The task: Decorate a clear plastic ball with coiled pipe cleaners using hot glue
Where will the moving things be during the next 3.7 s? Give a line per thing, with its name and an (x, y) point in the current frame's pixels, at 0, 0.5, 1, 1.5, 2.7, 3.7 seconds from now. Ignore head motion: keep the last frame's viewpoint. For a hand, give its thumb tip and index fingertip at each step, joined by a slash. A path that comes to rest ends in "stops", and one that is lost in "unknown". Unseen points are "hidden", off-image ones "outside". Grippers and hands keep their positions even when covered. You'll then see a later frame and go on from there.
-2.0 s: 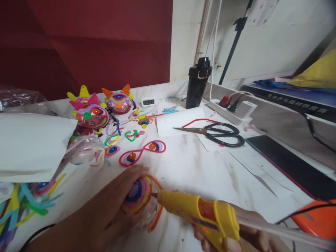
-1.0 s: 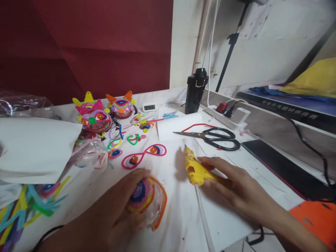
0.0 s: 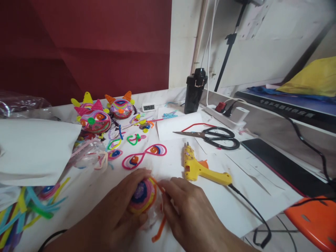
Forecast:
orange pipe cleaner: (163, 196) (160, 197) (155, 200) (148, 217) (160, 202) (161, 198)
left hand: (142, 212)/(144, 175) (144, 210)/(146, 174) (147, 210)/(147, 174) (134, 218)/(143, 175) (148, 204)/(155, 180) (142, 206)/(149, 176)
right hand: (166, 197)/(157, 195) (162, 199)/(156, 208) (157, 204)/(149, 209) (157, 201)/(150, 211) (163, 194)/(155, 204) (204, 172)/(195, 164)

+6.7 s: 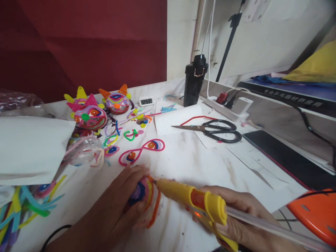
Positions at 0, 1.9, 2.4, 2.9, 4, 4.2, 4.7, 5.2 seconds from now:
yellow hot glue gun: hidden hidden hidden (227, 207) (197, 173) stops
orange pipe cleaner: (158, 198) (158, 199) (157, 199) (158, 198) (154, 201) (153, 197) (154, 192) hidden
left hand: (143, 202)/(147, 173) (142, 200)/(147, 173) (144, 199)/(149, 173) (143, 199)/(148, 172) (143, 206)/(147, 176) (143, 206)/(146, 175) (145, 208)/(145, 175) (141, 209)/(144, 175)

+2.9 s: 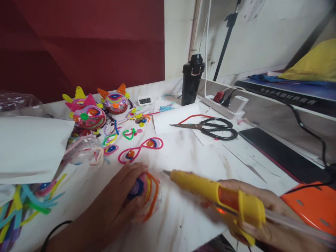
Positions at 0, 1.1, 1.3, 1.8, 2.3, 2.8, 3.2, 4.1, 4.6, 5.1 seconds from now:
yellow hot glue gun: (220, 198) (193, 169) stops
clear plastic ball with coiled pipe cleaners: (143, 193) (140, 195) (140, 194) (139, 192) (140, 191) (137, 194) (137, 195) (135, 197) (137, 198) (139, 198)
orange pipe cleaner: (156, 193) (152, 195) (152, 192) (152, 187) hidden hidden hidden hidden hidden (151, 201)
left hand: (142, 195)/(146, 170) (142, 202)/(145, 172) (142, 202)/(144, 172) (144, 203)/(144, 172) (140, 204)/(143, 172) (141, 213)/(144, 174) (146, 224)/(145, 167) (142, 210)/(150, 179) (141, 207)/(152, 182) (139, 205)/(150, 179)
right hand: (233, 213)/(210, 186) (157, 216)/(148, 204) (154, 216)/(145, 205) (154, 208)/(145, 208) (147, 208)/(136, 210) (153, 216)/(143, 208) (155, 213)/(146, 202) (156, 215)/(146, 203) (157, 209)/(149, 206) (158, 215)/(148, 208)

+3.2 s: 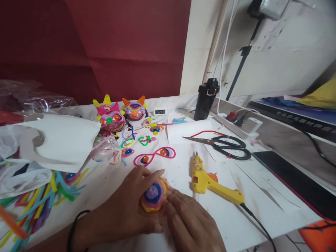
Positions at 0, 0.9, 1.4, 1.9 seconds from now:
left hand: (158, 227)/(161, 172) (157, 211)/(167, 183) (156, 209)/(168, 186) (153, 207)/(166, 184)

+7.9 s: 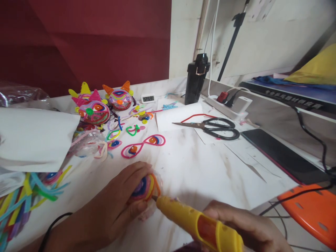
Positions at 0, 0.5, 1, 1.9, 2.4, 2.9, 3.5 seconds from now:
yellow hot glue gun: hidden hidden (215, 204) (196, 171) stops

